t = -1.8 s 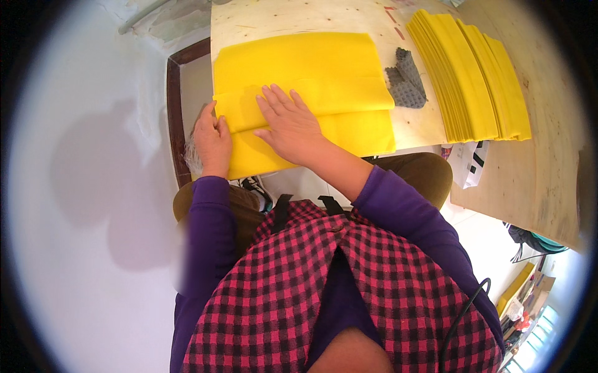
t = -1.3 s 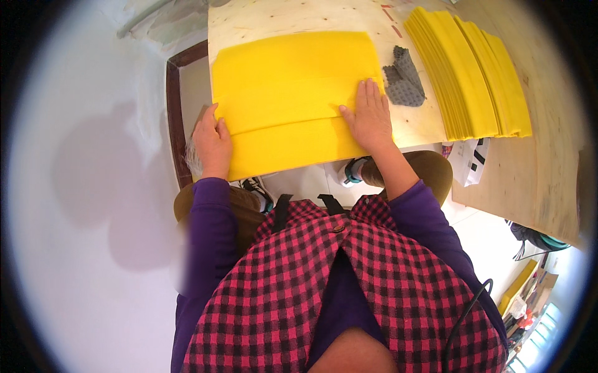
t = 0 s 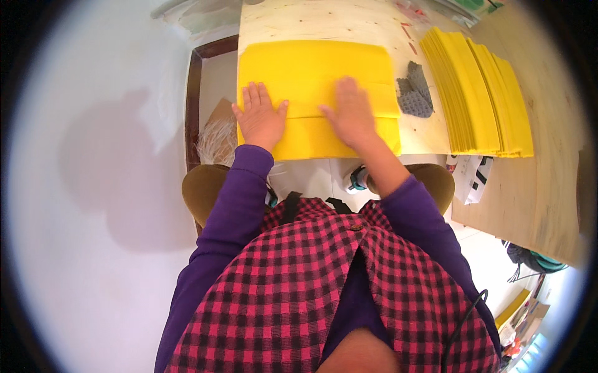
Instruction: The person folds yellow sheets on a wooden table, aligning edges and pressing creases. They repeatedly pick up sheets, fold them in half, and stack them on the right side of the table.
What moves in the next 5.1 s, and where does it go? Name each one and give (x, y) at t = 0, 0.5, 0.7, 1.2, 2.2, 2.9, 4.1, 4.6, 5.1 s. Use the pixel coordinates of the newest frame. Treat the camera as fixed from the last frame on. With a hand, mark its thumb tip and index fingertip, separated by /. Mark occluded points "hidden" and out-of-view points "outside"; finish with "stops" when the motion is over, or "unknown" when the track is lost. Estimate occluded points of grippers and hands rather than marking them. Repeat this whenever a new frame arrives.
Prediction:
left hand: (283, 102)/(258, 84) (283, 103)/(258, 84) (295, 103)/(275, 80) (263, 115)/(242, 98) (225, 113)/(233, 117) (242, 69)/(245, 67) (242, 56)/(246, 48) (238, 66)/(239, 58) (240, 78)/(245, 69)

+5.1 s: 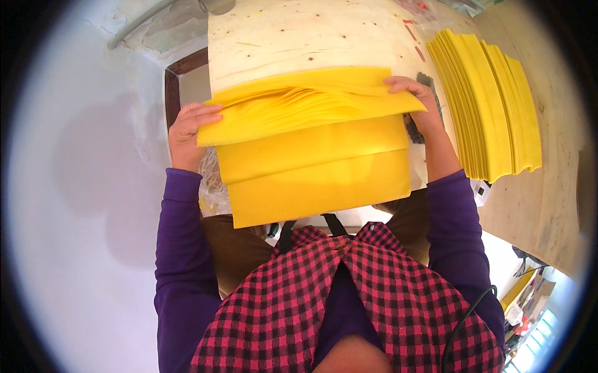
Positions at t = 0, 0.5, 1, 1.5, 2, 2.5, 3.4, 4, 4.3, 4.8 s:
left hand: (217, 122)/(220, 112) (220, 110)/(205, 83) (221, 115)/(215, 90) (219, 116)/(217, 96) (221, 114)/(211, 86) (223, 119)/(225, 109) (217, 119)/(220, 110) stops
right hand: (394, 90)/(391, 89) (389, 90)/(387, 83) (394, 102)/(396, 101) (393, 85)/(388, 73) (397, 101)/(400, 100) (396, 93)/(393, 85) (388, 96)/(386, 84) (391, 97)/(387, 87) (390, 99)/(392, 96) (408, 81)/(401, 75)

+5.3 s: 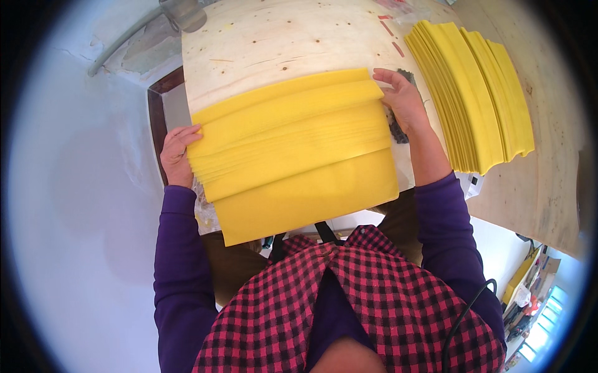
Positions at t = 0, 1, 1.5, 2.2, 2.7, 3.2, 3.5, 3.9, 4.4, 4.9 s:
left hand: (199, 142)/(199, 134) (197, 144)/(202, 136) (193, 145)/(204, 137) (188, 147)/(201, 140) (238, 124)/(229, 100) (260, 139)/(242, 112) (261, 139)/(242, 112) (260, 141)/(243, 113) (301, 131)/(279, 100) (270, 122)/(236, 106)
right hand: (375, 90)/(374, 73) (368, 80)/(370, 72) (377, 87)/(372, 74) (301, 115)/(299, 87) (300, 114)/(300, 87) (299, 114)/(303, 84) (261, 130)/(268, 94) (305, 116)/(325, 83) (329, 104)/(354, 78) (333, 105)/(357, 77)

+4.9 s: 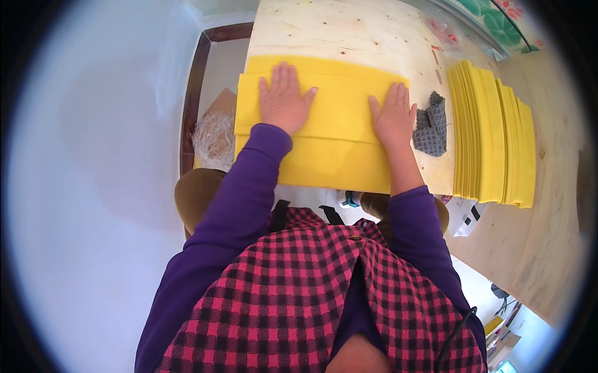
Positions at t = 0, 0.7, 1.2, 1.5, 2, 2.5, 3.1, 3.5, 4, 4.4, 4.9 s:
folded bundle of yellow sheets: (325, 99) (324, 98) (330, 98) (326, 97) (320, 94) (376, 31) (430, 56) (405, 61) (394, 54) (420, 87) (466, 129)
left hand: (313, 91)/(288, 67) (292, 91)/(266, 69) unknown
right hand: (371, 99)/(398, 85) (325, 94)/(349, 73) (396, 99)/(422, 89) (336, 82)/(338, 71) (332, 80)/(332, 72) (428, 59)/(419, 39) (422, 103)/(419, 85) (393, 117)/(389, 109) (389, 125)/(386, 115) (430, 160)/(432, 148) (460, 211)/(461, 202)

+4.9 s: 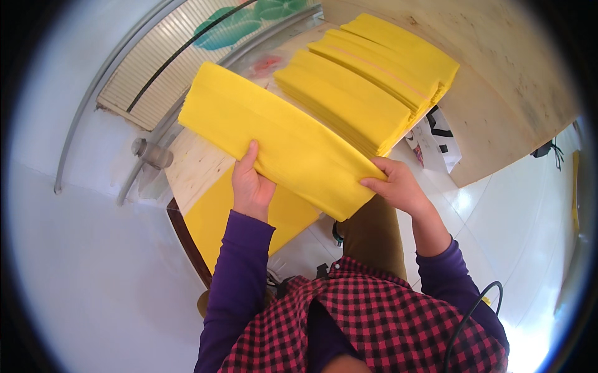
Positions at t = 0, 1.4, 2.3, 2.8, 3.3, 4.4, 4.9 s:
folded bundle of yellow sheets: (280, 140) (379, 68) (377, 71) (376, 70) (375, 70) stops
left hand: (253, 141)/(255, 128) (351, 47)/(350, 47) (343, 50)/(318, 50) (337, 56)/(323, 45) (340, 54)/(326, 44) (241, 91)/(229, 81) (183, 181)/(175, 174)
right hand: (363, 181)/(363, 171) (422, 74)/(430, 69) (429, 83)/(431, 80) (428, 82)/(431, 78) (429, 83)/(432, 77) (441, 89)/(444, 86) (440, 86)/(443, 83)

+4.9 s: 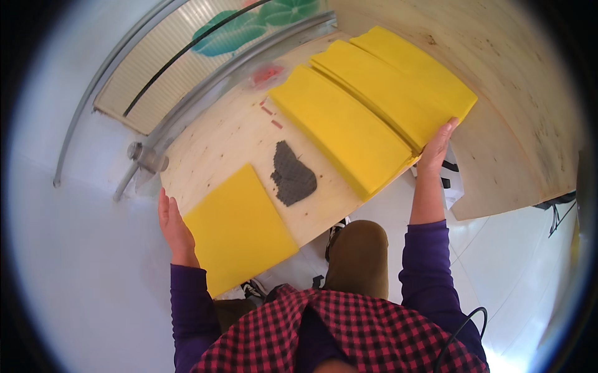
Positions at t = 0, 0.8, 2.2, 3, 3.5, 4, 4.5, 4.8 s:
left hand: (170, 200)/(164, 189) (178, 278)/(174, 270) (189, 285)/(191, 280) (197, 260)/(196, 254) stops
right hand: (452, 125)/(456, 118) (303, 180)/(291, 170) (299, 219)/(300, 214) (267, 205)/(268, 194) (269, 217)/(269, 204) (274, 220)/(275, 209) (273, 219)/(274, 207) (270, 216)/(272, 205)

